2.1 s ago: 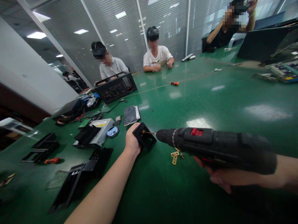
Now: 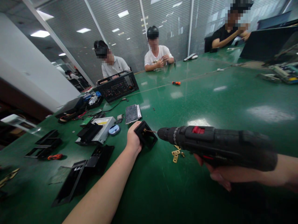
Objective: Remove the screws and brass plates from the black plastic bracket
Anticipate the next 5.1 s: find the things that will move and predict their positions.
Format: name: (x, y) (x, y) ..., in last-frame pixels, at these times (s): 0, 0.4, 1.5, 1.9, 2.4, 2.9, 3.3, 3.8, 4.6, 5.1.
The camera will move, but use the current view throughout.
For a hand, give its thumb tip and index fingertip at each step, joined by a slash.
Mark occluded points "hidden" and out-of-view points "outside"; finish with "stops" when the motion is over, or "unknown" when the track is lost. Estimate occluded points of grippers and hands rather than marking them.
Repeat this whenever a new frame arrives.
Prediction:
black cordless drill: (215, 146) (215, 145) (216, 146) (218, 146) (217, 146) (217, 146) (217, 147) (217, 146) (216, 137) (219, 140)
right hand: (212, 180)/(199, 167) (214, 180)/(200, 167) (213, 182)/(201, 169) (210, 181)/(200, 166) (216, 182)/(201, 169) (213, 181)/(200, 169) (214, 183)/(200, 168) (214, 183)/(199, 166) (215, 170)/(198, 162) unknown

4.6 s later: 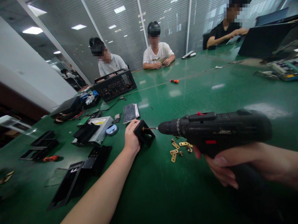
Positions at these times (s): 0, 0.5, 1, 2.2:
black cordless drill: (216, 132) (218, 135) (220, 137) (213, 138)

